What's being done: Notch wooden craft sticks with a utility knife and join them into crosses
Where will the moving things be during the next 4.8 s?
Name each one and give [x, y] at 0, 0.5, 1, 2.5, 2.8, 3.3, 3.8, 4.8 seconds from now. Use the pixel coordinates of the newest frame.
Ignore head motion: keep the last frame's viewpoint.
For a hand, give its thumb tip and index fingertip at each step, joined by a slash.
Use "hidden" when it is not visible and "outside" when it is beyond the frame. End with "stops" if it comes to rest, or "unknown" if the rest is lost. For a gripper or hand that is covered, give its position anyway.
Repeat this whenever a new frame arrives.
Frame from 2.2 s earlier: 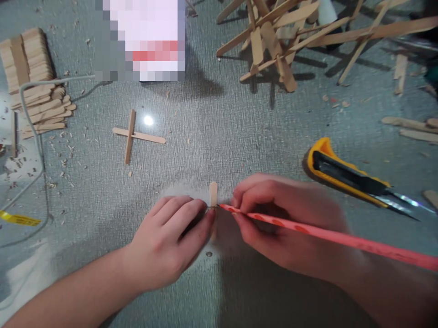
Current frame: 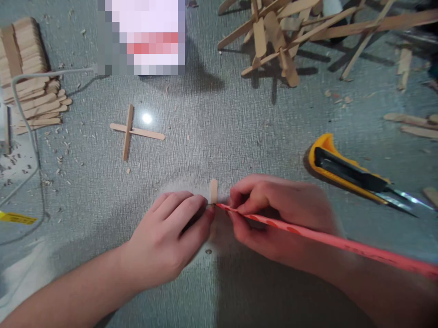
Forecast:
pink pencil: [328, 240] [330, 240] [331, 240] [341, 247] [333, 240] [328, 233] hidden [173, 56]
left hand: [205, 226]/[211, 214] [204, 226]/[211, 215] [203, 226]/[210, 215] [203, 230]/[205, 222] [203, 234]/[206, 222] [204, 241]/[209, 228] [204, 243]/[209, 226] [201, 242]/[205, 225]
right hand: [233, 209]/[250, 222] [232, 209]/[249, 222] [232, 210]/[249, 223] [221, 209]/[221, 211] [220, 210]/[223, 212] [223, 213]/[225, 215] [255, 209]/[234, 212] [172, 28]/outside

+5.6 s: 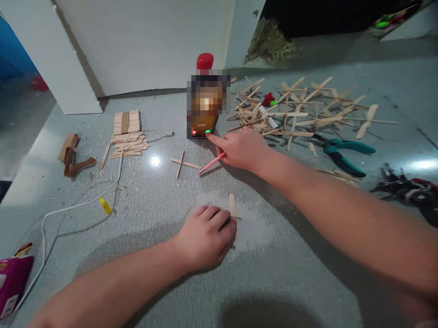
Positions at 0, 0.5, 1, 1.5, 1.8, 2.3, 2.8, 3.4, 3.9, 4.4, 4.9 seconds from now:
pink pencil: [222, 155] [222, 155] [217, 132] [217, 136] [216, 136] [217, 147] [222, 153] [318, 212] [307, 210] [303, 218] [300, 219]
right hand: [219, 150]/[209, 135] [220, 147]/[209, 131] [218, 120]/[214, 94] [218, 124]/[211, 96] [216, 125]/[208, 99] [216, 137]/[208, 118] [221, 143]/[215, 129] [259, 197]/[254, 211] [255, 210]/[262, 210] [255, 211]/[262, 215] [254, 212]/[263, 217]

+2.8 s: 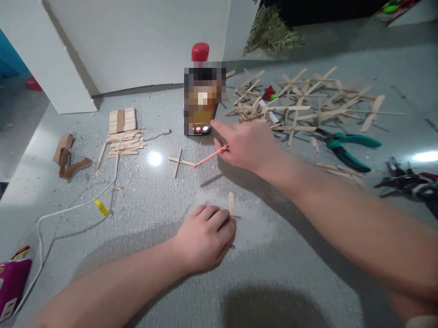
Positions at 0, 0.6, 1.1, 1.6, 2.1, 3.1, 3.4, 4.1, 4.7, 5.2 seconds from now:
pink pencil: [220, 151] [321, 212] [309, 210] [304, 217] [302, 219] stops
right hand: [219, 140]/[212, 126] [259, 196]/[254, 211] [255, 210]/[261, 210] [255, 210]/[262, 215] stops

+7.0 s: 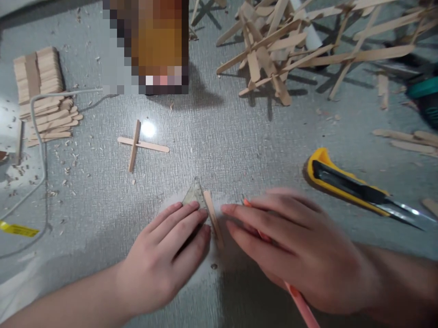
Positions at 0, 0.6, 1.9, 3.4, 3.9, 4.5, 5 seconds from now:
pink pencil: [292, 289] [283, 295] [269, 280] [273, 287] [266, 287] stops
wooden craft stick: [214, 218] [212, 222] [202, 219] stops
clear plastic triangle ruler: [194, 208] [193, 207] [187, 202] [186, 210] [184, 219] stops
left hand: [197, 243]/[210, 230] [201, 239]/[207, 234] [192, 229]/[199, 216] [202, 235]/[196, 211] [203, 235]/[192, 203] stops
right hand: [238, 230]/[225, 230] [237, 240]/[220, 233] [231, 238]/[211, 230] [228, 235]/[203, 226] [221, 239]/[206, 232] stops

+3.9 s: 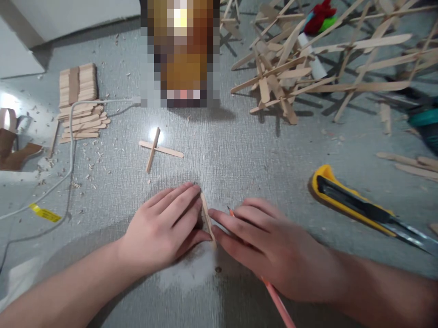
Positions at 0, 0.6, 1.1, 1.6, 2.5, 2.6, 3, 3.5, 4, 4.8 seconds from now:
pink pencil: [270, 289] [270, 287] [270, 286] [271, 287] [308, 262] [307, 263] [309, 263] [309, 259] [291, 260] [295, 259]
left hand: [210, 235]/[202, 204] [210, 237]/[203, 204] [209, 235]/[204, 204] [208, 235]/[205, 205] [204, 224]/[204, 205] [204, 224]/[203, 205] [204, 225]/[203, 206] [205, 224]/[204, 205] [206, 226]/[204, 206] [207, 229]/[205, 206]
right hand: [228, 240]/[213, 233] [227, 240]/[215, 234] [229, 242]/[214, 235] [227, 241]/[215, 233] [222, 223]/[235, 238] [222, 223]/[236, 238] [221, 222]/[235, 238] [223, 223]/[235, 236] [225, 225]/[225, 234] [228, 224]/[226, 231]

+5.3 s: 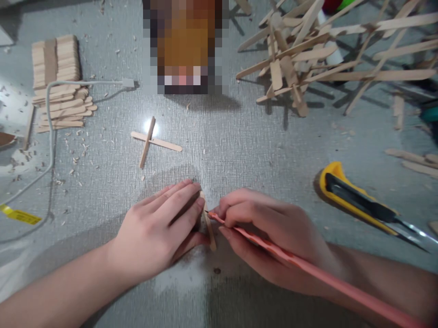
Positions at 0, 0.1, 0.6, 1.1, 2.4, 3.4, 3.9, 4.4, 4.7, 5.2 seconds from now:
pink pencil: [312, 270] [312, 269] [318, 271] [321, 272] [323, 267] [322, 264] [324, 264] [335, 256] [387, 242] [309, 186]
clear plastic triangle ruler: [194, 224] [194, 224] [195, 224] [194, 224] [194, 223] [193, 224] [193, 225] [188, 225] [185, 207] hidden
left hand: [208, 232]/[203, 205] [209, 232]/[203, 205] [208, 233]/[203, 206] [207, 231]/[202, 205] [205, 226]/[203, 204] [205, 227]/[203, 206] [206, 227]/[203, 204] [196, 223]/[195, 209] [201, 230]/[202, 222] [193, 224]/[205, 210]
right hand: [228, 225]/[227, 234] [228, 225]/[229, 235] [230, 226]/[230, 235] [225, 227]/[240, 241] [224, 224]/[239, 240] [223, 224]/[239, 239] [224, 227]/[243, 244] [245, 228]/[258, 246] [262, 223]/[265, 236] [243, 202]/[279, 224]

